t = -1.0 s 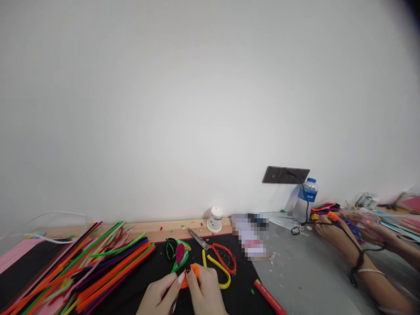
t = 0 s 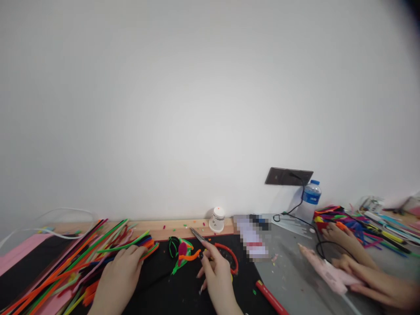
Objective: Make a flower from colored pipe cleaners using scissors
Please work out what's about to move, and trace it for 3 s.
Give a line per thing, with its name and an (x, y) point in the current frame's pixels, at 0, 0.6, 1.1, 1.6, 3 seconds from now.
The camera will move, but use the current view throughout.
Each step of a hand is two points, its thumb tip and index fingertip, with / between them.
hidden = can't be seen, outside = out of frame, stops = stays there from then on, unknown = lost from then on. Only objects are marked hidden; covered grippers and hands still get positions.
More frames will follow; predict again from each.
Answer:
bunch of short orange pipe cleaners: hidden (148, 249) (168, 253) (191, 276) (188, 288)
green pipe cleaner: hidden hidden (153, 296) (180, 300) hidden
left hand: (139, 257)/(147, 250) (143, 250)/(151, 238) (167, 256)/(173, 250) (187, 278)/(196, 269) (194, 290)/(183, 310)
right hand: (202, 254)/(203, 244) (208, 252)/(202, 250) (199, 261)/(196, 262) (194, 264)/(192, 273) (193, 264)/(194, 278)

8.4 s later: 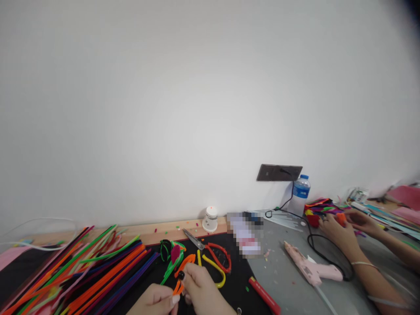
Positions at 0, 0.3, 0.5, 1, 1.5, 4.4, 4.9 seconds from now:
bunch of short orange pipe cleaners: (177, 289) (177, 287) (178, 291) (172, 303) (171, 301) (181, 278) (174, 282)
right hand: (181, 276)/(186, 286) (185, 264)/(186, 282) (181, 275)/(186, 288) (181, 278)/(185, 287) (180, 282)/(181, 287) (186, 266)/(180, 271) (177, 292)/(176, 282)

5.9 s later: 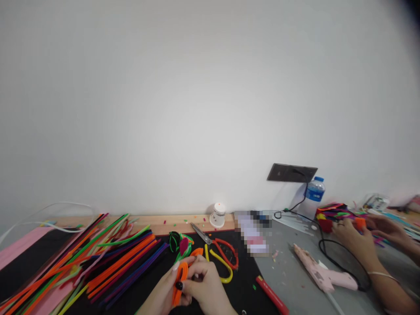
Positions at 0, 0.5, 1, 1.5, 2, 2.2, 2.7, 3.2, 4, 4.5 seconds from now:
bunch of short orange pipe cleaners: (180, 278) (183, 274) (161, 253) (171, 276) (175, 282) (171, 278) (176, 274) (179, 269) (183, 273) (174, 267)
green pipe cleaner: hidden (155, 292) (155, 292) (185, 268) (192, 272) (188, 268) (198, 264) (211, 283) (200, 278) (204, 283)
left hand: (179, 259)/(194, 260) (181, 263)/(194, 263) (170, 256)/(169, 255) (178, 273)/(175, 283) (186, 275)/(177, 288) (185, 269)/(176, 285) (189, 271)/(187, 272) (185, 269)/(187, 266) (188, 276)/(189, 265) (174, 254)/(179, 273)
right hand: (177, 284)/(184, 287) (179, 286)/(184, 288) (203, 250)/(199, 263) (191, 263)/(191, 272) (209, 245)/(205, 260) (206, 252)/(204, 245) (206, 246)/(204, 254) (203, 249)/(199, 254) (188, 272)/(189, 274) (194, 261)/(186, 266)

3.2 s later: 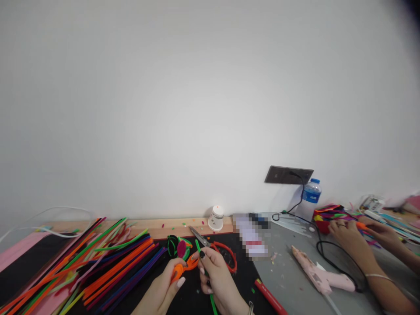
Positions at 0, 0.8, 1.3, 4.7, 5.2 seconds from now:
green pipe cleaner: (208, 284) (197, 280) (200, 285) (182, 285) (187, 274)
left hand: (183, 272)/(185, 270) (186, 280)/(188, 268) (172, 258)/(177, 278) unknown
right hand: (201, 252)/(197, 257) (186, 276)/(187, 278) (192, 265)/(184, 270) (177, 295)/(177, 290) (194, 259)/(201, 265)

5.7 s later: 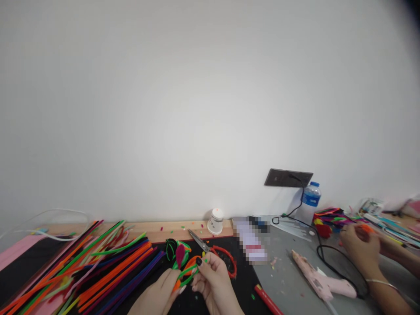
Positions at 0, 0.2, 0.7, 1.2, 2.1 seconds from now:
bunch of short orange pipe cleaners: (177, 286) (176, 284) (177, 284) (173, 283) (176, 303)
left hand: (184, 286)/(187, 272) (181, 283)/(185, 280) (177, 284)/(184, 293) (178, 283)/(181, 295) (184, 285)/(184, 309)
right hand: (201, 259)/(204, 267) (201, 259)/(205, 266) (203, 258)/(202, 264) (199, 263)/(197, 270) (189, 285)/(184, 288)

